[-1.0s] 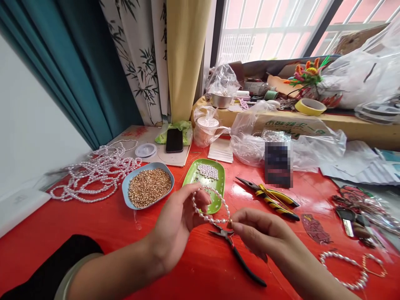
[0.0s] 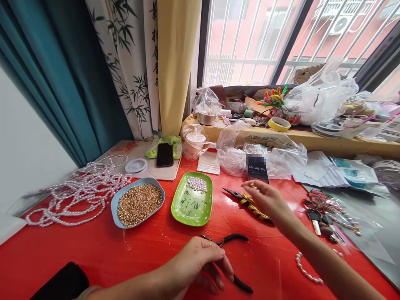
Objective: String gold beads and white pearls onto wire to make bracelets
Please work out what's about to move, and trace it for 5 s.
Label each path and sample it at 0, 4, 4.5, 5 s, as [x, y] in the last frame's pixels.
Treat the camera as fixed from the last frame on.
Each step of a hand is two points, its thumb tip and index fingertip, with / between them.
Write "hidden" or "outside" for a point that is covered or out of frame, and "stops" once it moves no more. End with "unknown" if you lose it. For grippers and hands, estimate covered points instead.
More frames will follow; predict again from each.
large clear plastic bag: [256, 150] [241, 143] stops
left hand: [231, 248]/[230, 274] [208, 248]/[210, 267] [212, 247]/[210, 267] [211, 244]/[210, 266]
right hand: [241, 184]/[242, 186] [242, 122]/[241, 120] [255, 135]/[253, 133] [269, 131]/[267, 129]

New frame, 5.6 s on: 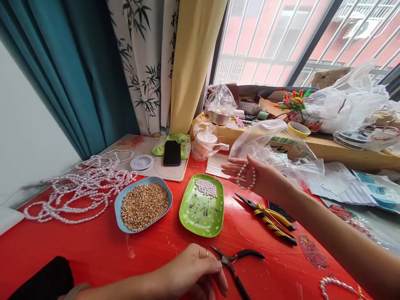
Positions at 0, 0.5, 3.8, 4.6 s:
pearl and gold bead bracelet: [246, 177] hidden [167, 173] [167, 173]
left hand: [224, 263]/[222, 287] [221, 265]/[221, 289] [233, 279]/[221, 299] [236, 276]/[221, 298]
right hand: [243, 153]/[228, 162] [223, 160]/[220, 159] [253, 283]/[240, 259] [315, 239]/[313, 248]

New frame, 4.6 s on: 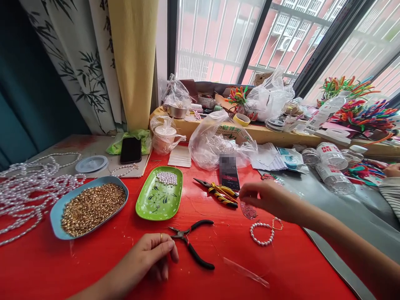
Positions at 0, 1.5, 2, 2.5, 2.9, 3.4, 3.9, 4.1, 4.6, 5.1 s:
thin beading wire: hidden hidden hidden [171, 265] [171, 265] [169, 200] [168, 160] [167, 155] [166, 161] [164, 175]
clear plastic strip: [246, 272] [246, 272] [199, 294] [166, 253] [150, 227] hidden hidden hidden hidden hidden
left hand: [181, 237]/[174, 261] outside/[202, 298] outside/[177, 296] [149, 264]/[155, 247] [127, 229]/[139, 222] [141, 182]/[140, 188] [136, 183]/[138, 189] [136, 176]/[138, 181] [146, 164]/[148, 162] [157, 179]/[160, 176]
right hand: [242, 195]/[242, 202] [258, 262]/[244, 253] unknown

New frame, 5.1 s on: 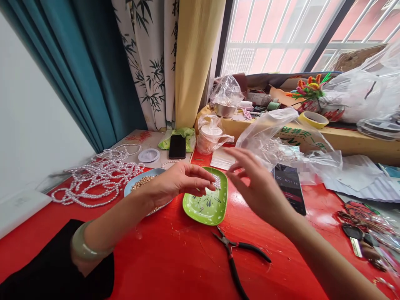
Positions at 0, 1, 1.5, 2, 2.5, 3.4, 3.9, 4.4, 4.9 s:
thin beading wire: [219, 183] [205, 190] [212, 188] [211, 188] [211, 193] hidden hidden [211, 190] [209, 193]
left hand: [213, 186]/[215, 183] [200, 190]/[199, 185] [164, 189]/[165, 192] [160, 187]/[162, 190] [161, 184]/[165, 187] [164, 187]/[168, 192] [184, 200]/[194, 198] [200, 215]/[200, 213] [200, 212]/[199, 214]
right hand: [230, 172]/[220, 152] [215, 190]/[211, 195] [216, 188]/[217, 198] [214, 188]/[214, 196] [211, 191]/[212, 199] unknown

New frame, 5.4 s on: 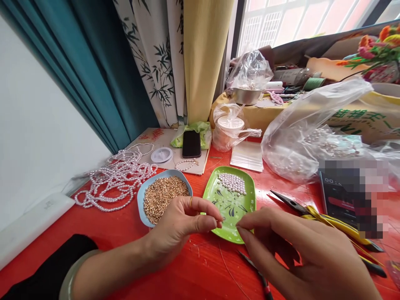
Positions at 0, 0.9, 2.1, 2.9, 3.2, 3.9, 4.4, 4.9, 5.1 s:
thin beading wire: [234, 227] [226, 230] [221, 223] [221, 215] [220, 218] [220, 219] [220, 219] [221, 223] [220, 234]
small gold bead: hidden hidden hidden hidden hidden hidden hidden [189, 187] [207, 211]
left hand: [224, 221]/[219, 223] [226, 230]/[217, 225] [217, 210]/[216, 205] [159, 179]/[162, 183] [163, 180]/[169, 185] [163, 180]/[168, 182] [168, 178]/[168, 182] [186, 184]/[181, 186] [200, 208]/[196, 212]
right hand: [241, 226]/[235, 233] [237, 229]/[230, 240] [222, 217]/[228, 233] [222, 210]/[229, 222] [222, 212]/[226, 225] [220, 214]/[228, 227] [219, 216]/[227, 228] [219, 220]/[227, 235] [219, 227]/[226, 244]

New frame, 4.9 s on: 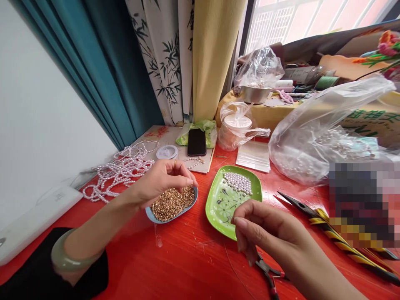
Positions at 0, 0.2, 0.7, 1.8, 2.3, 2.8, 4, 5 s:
thin beading wire: [230, 223] [230, 233] [231, 238] [230, 235] [229, 233] [229, 233] [227, 233] [226, 240]
small gold bead: [196, 185] [216, 210] [220, 229] [224, 224] [224, 224] [222, 225] [229, 230] hidden
left hand: [194, 182]/[188, 184] [208, 207]/[205, 210] [218, 226]/[219, 229] [225, 222]/[219, 217] [223, 224]/[220, 224] [215, 221]/[219, 229] [222, 225]/[226, 217] [230, 231]/[228, 224]
right hand: [228, 219]/[236, 235] [229, 227]/[236, 244] [230, 231]/[235, 251] [229, 230]/[235, 247] [225, 227]/[231, 243] [226, 227]/[234, 244] [226, 228]/[227, 241] [233, 221]/[233, 227]

